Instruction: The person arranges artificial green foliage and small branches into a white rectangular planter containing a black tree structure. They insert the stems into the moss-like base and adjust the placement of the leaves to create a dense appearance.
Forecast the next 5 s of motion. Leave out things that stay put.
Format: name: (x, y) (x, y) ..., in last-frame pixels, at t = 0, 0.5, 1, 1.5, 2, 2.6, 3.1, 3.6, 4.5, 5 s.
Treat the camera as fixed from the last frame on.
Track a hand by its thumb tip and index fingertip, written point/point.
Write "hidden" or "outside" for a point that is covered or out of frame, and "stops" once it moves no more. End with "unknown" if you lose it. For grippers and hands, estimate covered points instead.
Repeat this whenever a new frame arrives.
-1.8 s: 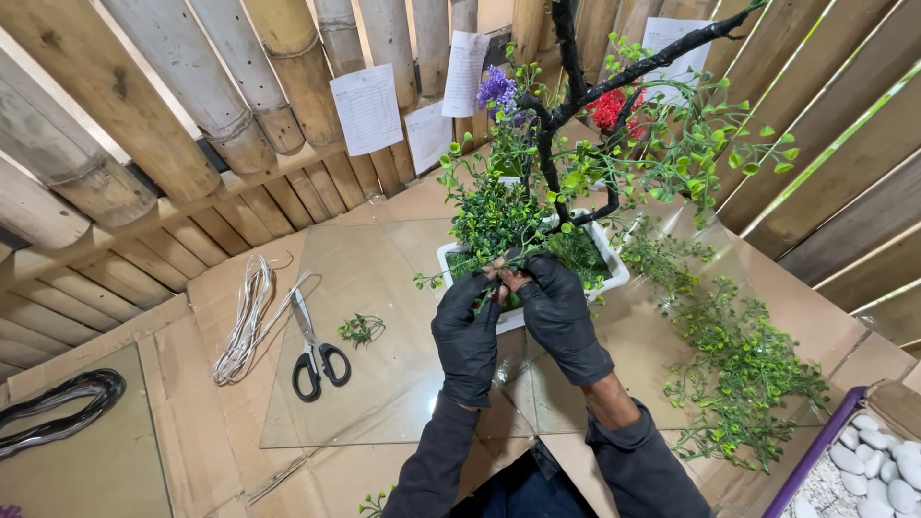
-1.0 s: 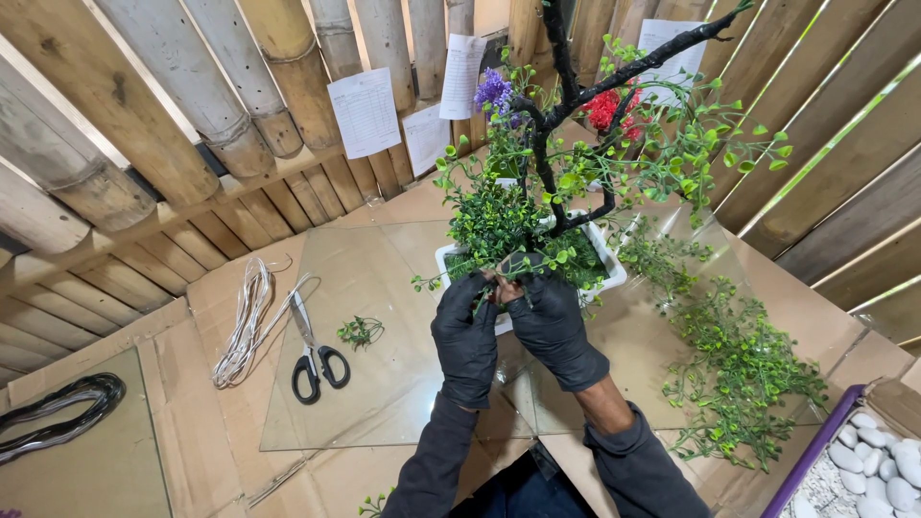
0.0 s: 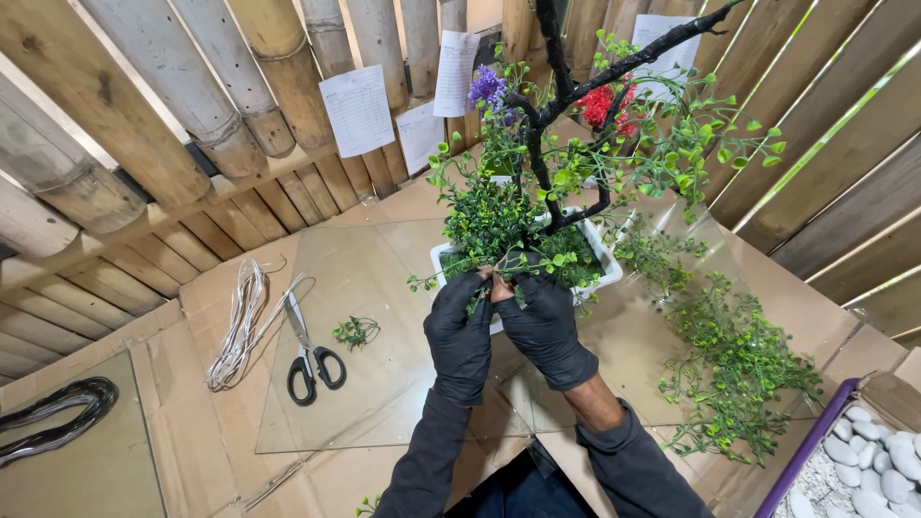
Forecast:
left hand: (491, 292)/(483, 269) (489, 296)/(480, 277) (488, 294)/(480, 276) (490, 291)/(477, 273) (487, 289)/(474, 273) (481, 293)/(473, 273) (476, 300)/(468, 275) (446, 362)/(445, 347) (460, 385)/(457, 373) (460, 389)/(456, 374)
right hand: (494, 275)/(507, 263) (486, 281)/(499, 269) (496, 279)/(504, 268) (490, 282)/(499, 267) (485, 283)/(494, 271) (486, 285)/(496, 276) (527, 340)/(530, 324) (624, 378)/(629, 366) (674, 277)/(684, 255) (682, 265)/(692, 263)

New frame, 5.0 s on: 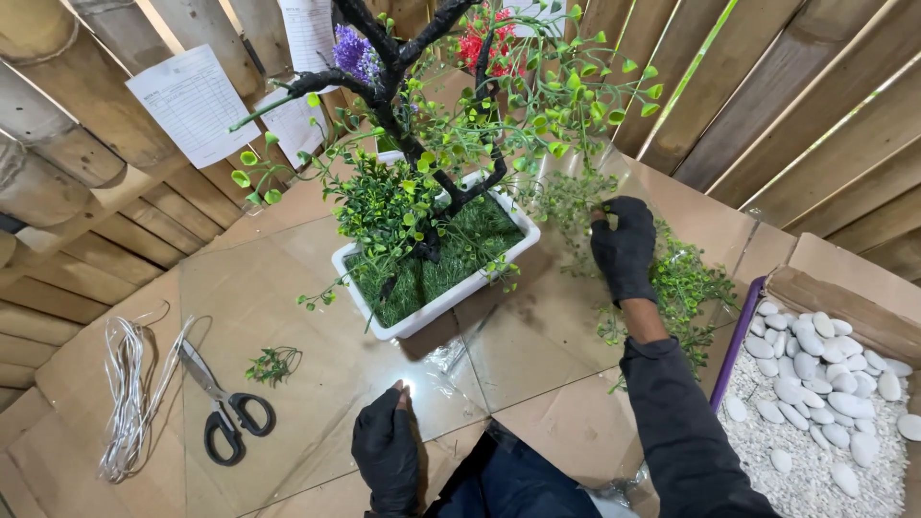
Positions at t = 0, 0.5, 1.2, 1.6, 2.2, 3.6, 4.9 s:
left hand: (405, 400)/(396, 385) (446, 394)/(440, 370) (479, 351)/(476, 332) (440, 354)/(440, 342) (432, 403)/(424, 416) (366, 389)/(363, 383) (317, 484)/(314, 471)
right hand: (600, 210)/(608, 205) (607, 272)/(611, 258) (584, 324)/(606, 301) (517, 388)/(525, 376) outside/(374, 498) (410, 445)/(404, 434) (414, 460)/(410, 449)

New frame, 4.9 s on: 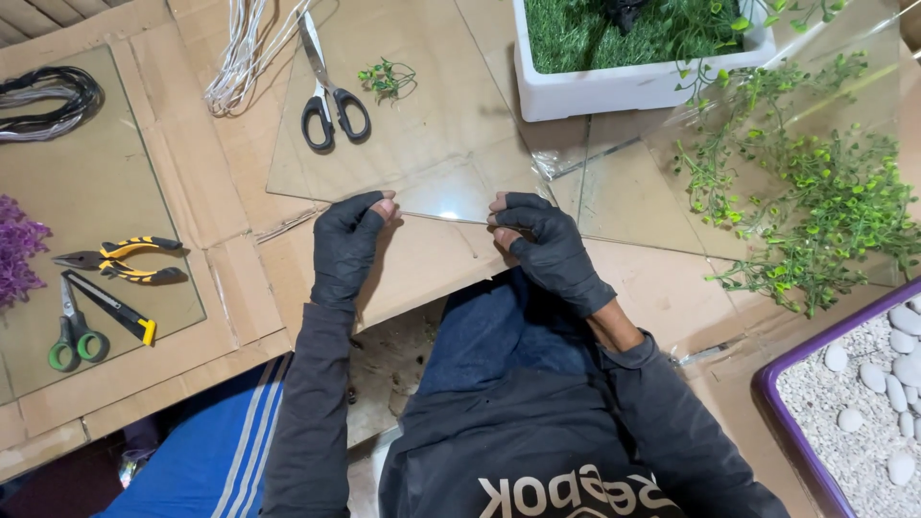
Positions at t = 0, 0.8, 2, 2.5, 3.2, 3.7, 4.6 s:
green sprig with bright leaf cluster: hidden hidden (744, 144) (618, 184) (584, 195) (568, 182) (588, 153)
thin green leafy sprig: hidden hidden (766, 166) (638, 190) (609, 199) (579, 223) (656, 198)
left hand: (395, 198)/(394, 188) (404, 211)/(398, 193) (621, 225)/(590, 162) (655, 188)/(641, 164) (610, 196)/(598, 186) (575, 195)/(575, 181) (587, 170)/(585, 170)
right hand: (491, 228)/(491, 218) (692, 172)/(708, 165) (796, 179)/(812, 175) (655, 190)/(665, 181) (625, 214)/(639, 199) (597, 232)/(597, 225) (664, 231)/(670, 223)

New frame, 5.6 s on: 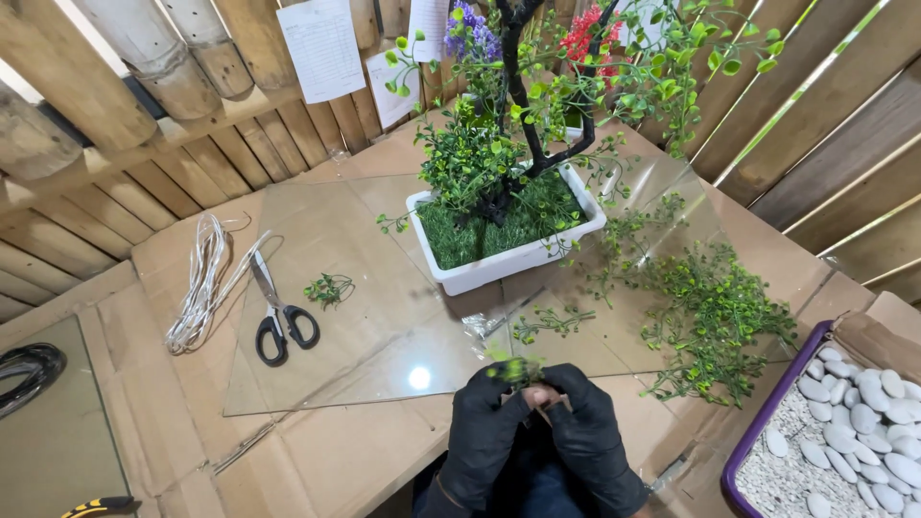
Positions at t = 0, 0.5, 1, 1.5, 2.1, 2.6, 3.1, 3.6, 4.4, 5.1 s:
green sprig with bright leaf cluster: (512, 370) (474, 381) (466, 384) (400, 359) (367, 346) (371, 343) (369, 344) (367, 339) (355, 243) (366, 235)
left hand: (538, 386)/(537, 367) (512, 395)/(515, 388) (514, 398)/(515, 386) (454, 362)/(453, 355) (418, 344)/(410, 343) (418, 346)/(412, 343) (416, 348)/(413, 349) (416, 342)/(411, 338) (426, 234)/(433, 229) (436, 227)/(438, 220)
right hand: (541, 391)/(541, 384) (520, 404)/(518, 396) (520, 402)/(518, 395) (465, 347)/(468, 352) (434, 331)/(429, 325) (444, 326)/(430, 323) (439, 329)/(438, 330) (439, 326)/(441, 327) (445, 341)/(435, 331) (475, 246)/(488, 222)

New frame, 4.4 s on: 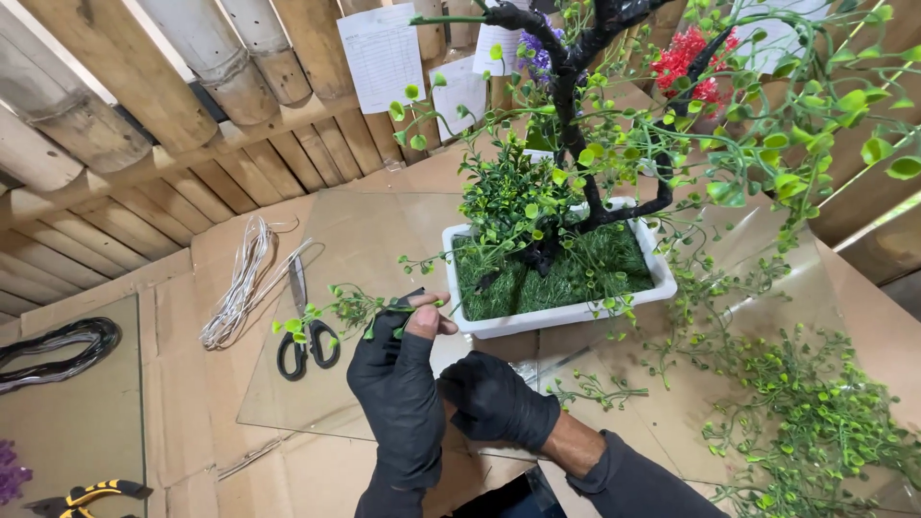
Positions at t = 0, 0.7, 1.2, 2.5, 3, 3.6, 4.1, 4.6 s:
green sprig with bright leaf cluster: (343, 311) (364, 296) (372, 291) (376, 297) (379, 298) (380, 299) (386, 306) (391, 307)
left hand: (428, 308)/(439, 301) (444, 296)/(451, 286) (450, 296)/(454, 288) (457, 300)/(463, 297) (460, 300)/(466, 295) (463, 300)/(463, 294) (468, 303)/(468, 295) (469, 303)/(467, 296)
right hand: (453, 404)/(444, 391) (492, 320)/(508, 298) (483, 306)/(490, 287) (493, 304)/(493, 287) (491, 308)/(490, 290) stops

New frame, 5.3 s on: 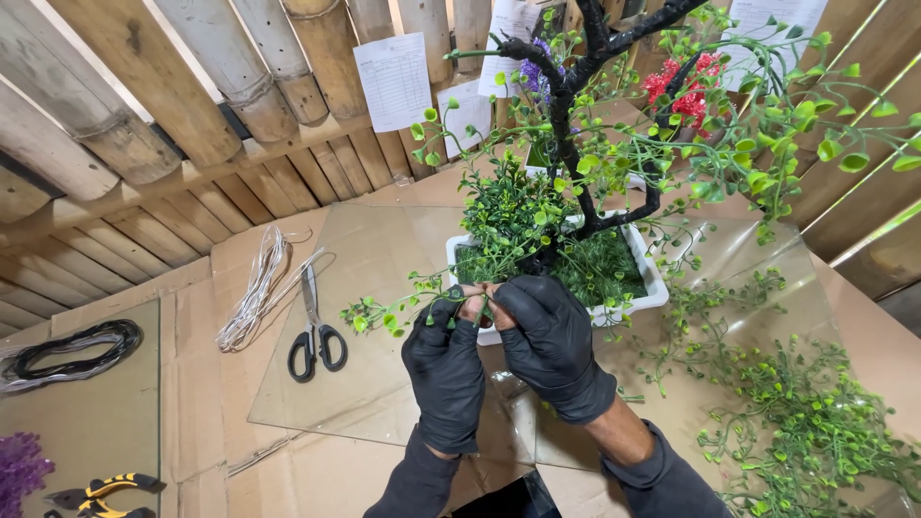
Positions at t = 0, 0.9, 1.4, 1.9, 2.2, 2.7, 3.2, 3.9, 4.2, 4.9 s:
thin green leafy sprig: (632, 396) (632, 396) (632, 396) (603, 376) (616, 393) (605, 441) (606, 448) (590, 424) (584, 415) (556, 402)
left hand: (472, 303)/(473, 293) (451, 397)/(457, 386) (492, 437)/(496, 422) (495, 445)/(498, 432) (496, 447)/(504, 438) (513, 479)/(520, 463) (501, 457)/(515, 449) (499, 433)/(512, 434) (492, 423)/(507, 424) (465, 423)/(479, 420)
right hand: (497, 311)/(497, 293) (588, 323)/(601, 311) (690, 360)/(686, 352) (630, 406)/(631, 393) (630, 443)/(624, 447) (548, 477)/(545, 478) (542, 465)/(549, 451) (529, 445)/(543, 433) (523, 439)/(536, 429) (503, 432)/(514, 422)

